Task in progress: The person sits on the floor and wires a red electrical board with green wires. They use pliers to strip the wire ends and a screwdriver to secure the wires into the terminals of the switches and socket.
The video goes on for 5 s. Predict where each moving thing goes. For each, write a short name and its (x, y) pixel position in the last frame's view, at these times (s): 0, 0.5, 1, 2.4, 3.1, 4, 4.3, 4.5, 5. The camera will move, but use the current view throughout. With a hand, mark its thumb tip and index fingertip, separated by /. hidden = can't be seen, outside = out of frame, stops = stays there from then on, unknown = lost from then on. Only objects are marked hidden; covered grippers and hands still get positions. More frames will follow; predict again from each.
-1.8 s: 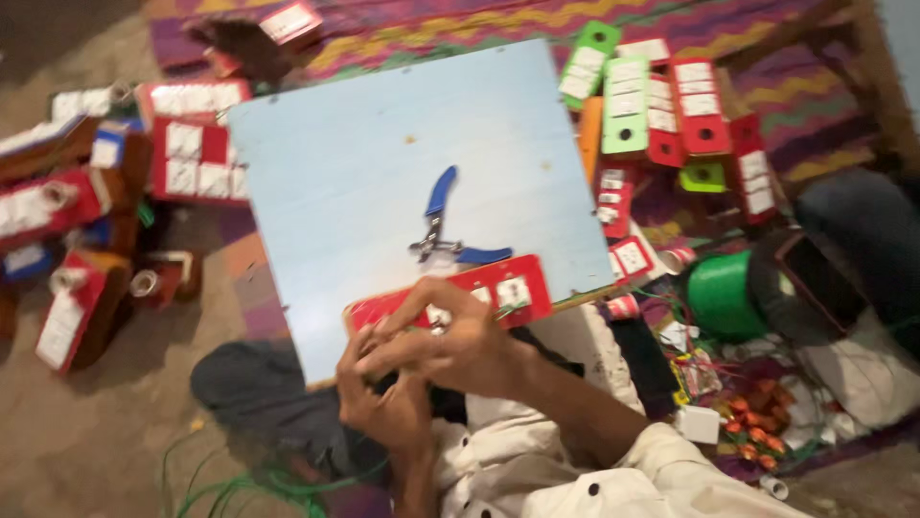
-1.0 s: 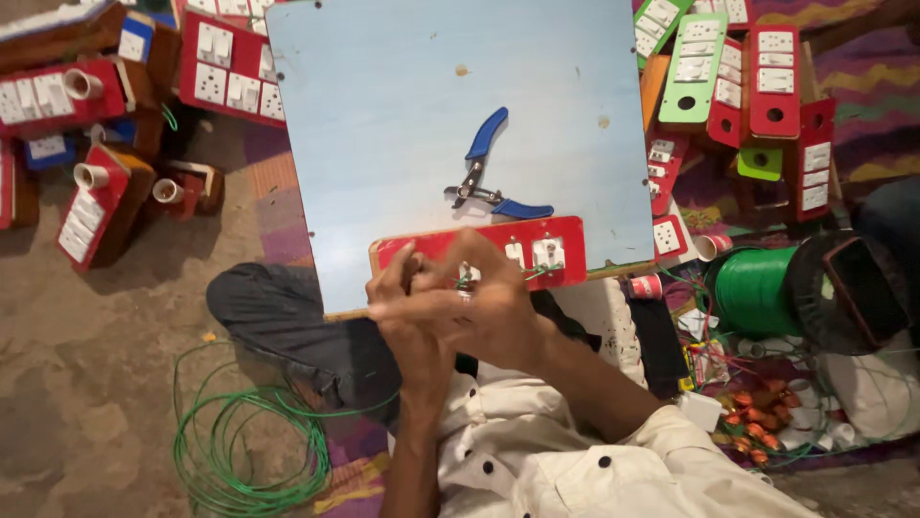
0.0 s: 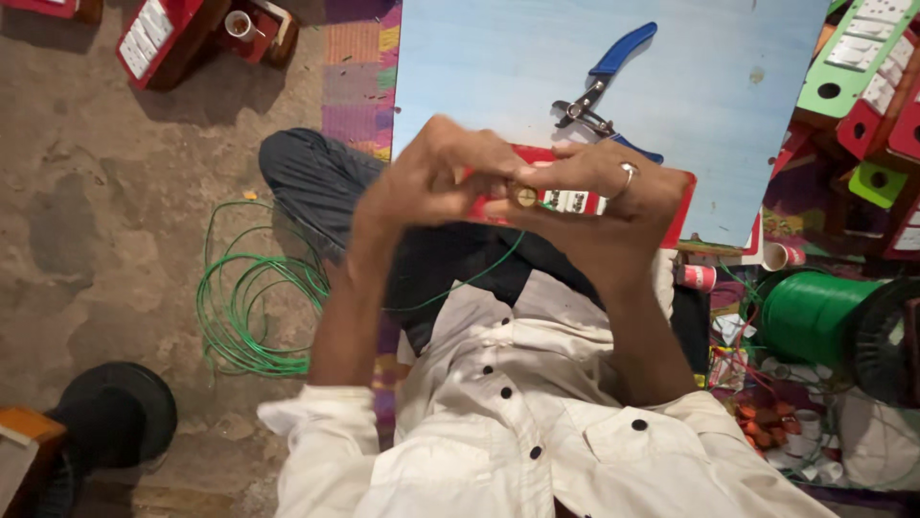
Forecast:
blue-handled wire stripper pliers: (592, 107) (592, 107) (592, 107) (793, 198) (633, 316) (600, 265) (614, 259) (610, 251) (618, 248)
yellow-handled screwdriver: (526, 196) hidden hidden (561, 62) stops
green wire: (506, 256) (506, 256) (480, 294) (610, 173) (730, 131) (595, 213) (591, 219) (579, 218) (592, 202)
left hand: (489, 183)/(517, 163) (471, 154)/(465, 133) (372, 266)/(400, 270) (543, 217)/(532, 203) (604, 253)/(665, 229) (565, 229)/(554, 221) (577, 266)/(567, 244) (601, 242)/(546, 248) (596, 225)/(565, 219)
right hand: (496, 205)/(532, 173) (852, 188)/(861, 105) (443, 380)/(437, 373) (751, 187)/(716, 176) (606, 319)/(621, 298) (568, 267)/(579, 230) (591, 252)/(618, 228) (583, 265)/(598, 236) (587, 256)/(593, 232)

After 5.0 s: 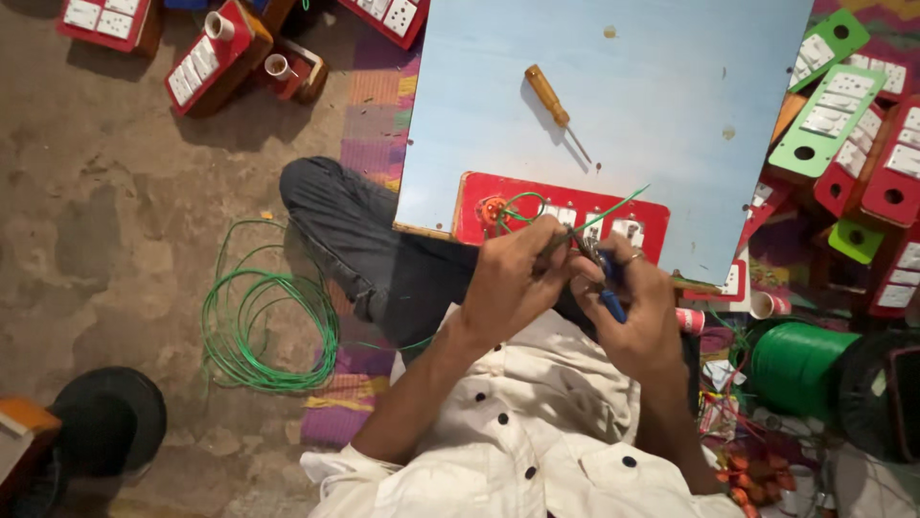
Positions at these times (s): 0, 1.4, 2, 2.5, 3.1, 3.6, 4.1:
blue-handled wire stripper pliers: (604, 276) (620, 268) (625, 269) (631, 282) (644, 278) (648, 291) (729, 277)
green wire: (578, 229) (579, 230) (596, 229) (596, 248) (619, 231) (618, 252) (586, 223)
left hand: (582, 253)/(555, 245) (568, 238)/(560, 225) (582, 241)/(578, 222) (609, 261)/(559, 271) (599, 245)/(616, 237) (629, 269)/(597, 279) (634, 245)/(590, 247)
right hand: (576, 284)/(582, 263) (590, 283)/(615, 230) (604, 264)/(634, 236) (603, 302)/(611, 271) (617, 301)/(633, 243) (633, 324)/(614, 282) (708, 290)/(697, 276)

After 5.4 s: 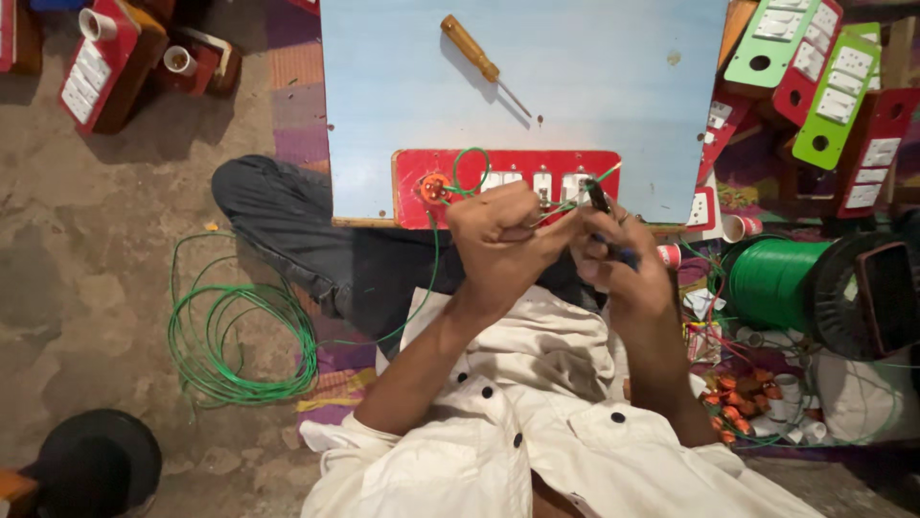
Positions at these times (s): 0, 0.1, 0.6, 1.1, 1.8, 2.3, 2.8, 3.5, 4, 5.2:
blue-handled wire stripper pliers: (609, 223) (601, 222) (648, 90) (596, 26) stops
yellow-handled screwdriver: (483, 63) (483, 63) (483, 63) (483, 63) (483, 63) (483, 63) (483, 63) (483, 63) (483, 63) (461, 37)
green wire: (563, 207) (558, 209) (527, 145) (474, 171) (479, 233) (475, 237) (476, 232) (458, 212) (466, 218) (430, 288)
left hand: (580, 207)/(517, 235) (577, 202)/(506, 236) (515, 160)/(518, 145) (594, 201)/(591, 182) (597, 235)/(606, 203) (597, 233)/(604, 206) (637, 251)/(567, 267) (533, 219)/(542, 225) (556, 243)/(566, 249) (322, 234)/(338, 227)
right hand: (596, 274)/(582, 233) (587, 271)/(575, 219) (607, 129)/(637, 60) (669, 180)/(666, 162) (700, 188)/(679, 187) (658, 194)/(664, 181) (635, 243)/(657, 209) (795, 399)/(799, 355) (641, 263)/(660, 229) (468, 72)/(466, 12)

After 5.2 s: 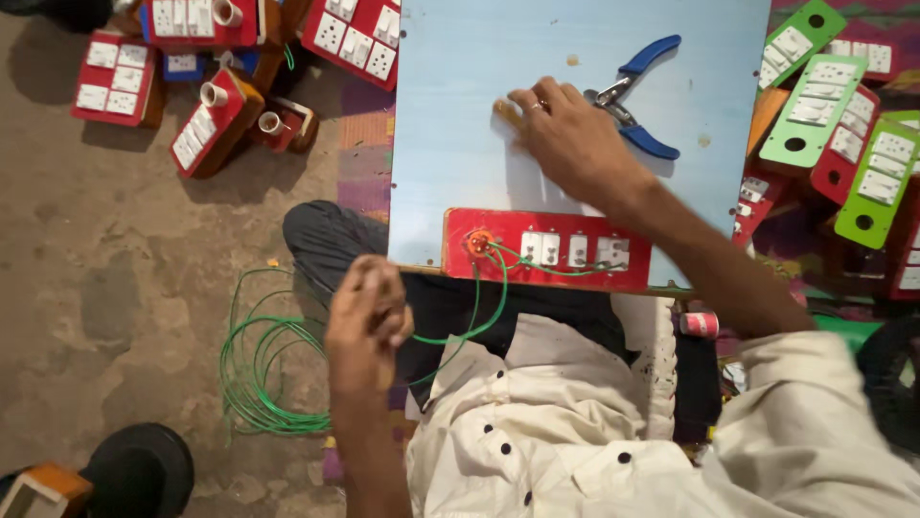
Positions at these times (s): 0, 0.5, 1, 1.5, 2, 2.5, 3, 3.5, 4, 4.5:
yellow-handled screwdriver: (512, 117) hidden hidden hidden (914, 271) (655, 240) (631, 250) (618, 275) (592, 253) (572, 261)
green wire: (467, 334) (515, 259) (513, 257) (506, 259) (510, 268) (538, 289) (557, 286) (560, 257) (545, 277) (543, 281)
left hand: (376, 277)/(390, 272) (534, 280)/(513, 243) (528, 273)/(508, 249) (523, 276)/(500, 241) (530, 266)/(503, 252) (565, 277)/(540, 258) (588, 261)/(576, 246) (585, 262)/(575, 250) (569, 259)/(542, 252) (564, 257)/(547, 246)
right hand: (515, 145)/(517, 96) (651, 461)/(622, 447) outside outside (873, 230)/outside (664, 253)/(710, 230) (626, 265)/(662, 248) (627, 304)/(636, 282) (638, 277)/(637, 257) (579, 294)/(591, 272)

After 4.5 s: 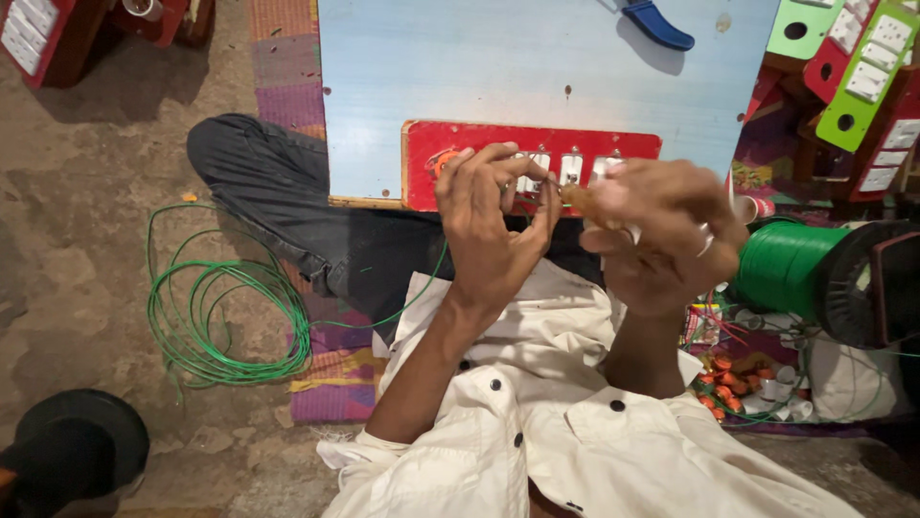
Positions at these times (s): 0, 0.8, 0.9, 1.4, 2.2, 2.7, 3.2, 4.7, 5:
yellow-handled screwdriver: (579, 199) (626, 189) (609, 193) (618, 197) (632, 203) (656, 194) (628, 200) (565, 200) (582, 201)
green wire: (526, 213) (522, 222) (518, 221) (497, 181) (424, 197) (424, 192) (429, 192) (482, 217) (486, 218)
left hand: (548, 181)/(531, 168) (547, 180)/(521, 184) (537, 186)/(509, 201) (475, 202)/(485, 171) (455, 206)/(471, 172) (430, 209)/(449, 160) (440, 209)/(457, 161) (455, 200)/(466, 166) (473, 198)/(483, 170)
right hand: (579, 234)/(594, 207) (587, 178)/(600, 164) (583, 174)/(588, 165) (772, 295)/(871, 309) (570, 179)/(592, 180) (598, 167)/(616, 166) (571, 175)/(591, 176) (540, 175)/(546, 171) (554, 179)/(558, 170)

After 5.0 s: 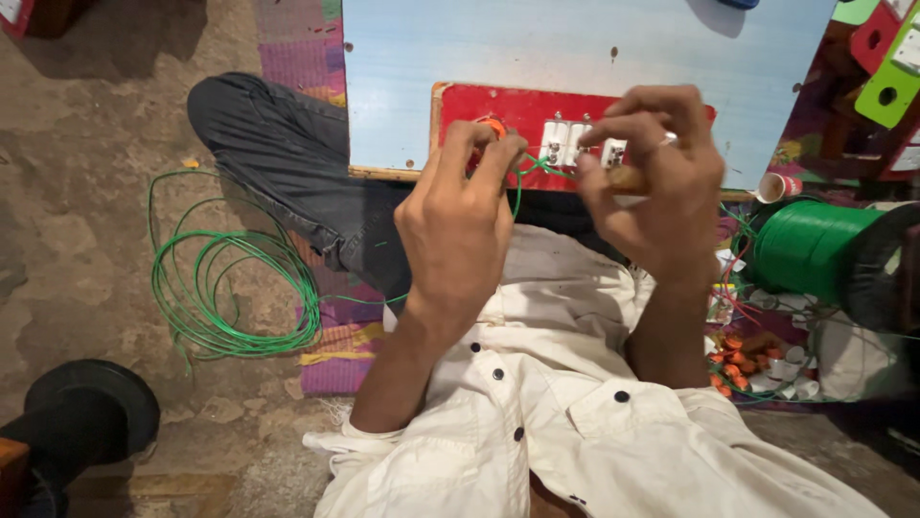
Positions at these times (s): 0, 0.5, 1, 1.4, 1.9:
yellow-handled screwdriver: (621, 178) (636, 178) (642, 182) (692, 134) hidden
green wire: (516, 194) (519, 185) (539, 166) hidden hidden
left hand: (503, 172)/(518, 142) (506, 174)/(524, 126) (530, 161)/(537, 130) (547, 173)/(561, 129) (554, 163)/(548, 143)
right hand: (591, 153)/(598, 143) (601, 155)/(608, 143) (602, 156)/(612, 144) (664, 170)/(690, 101) (586, 173)/(611, 177)

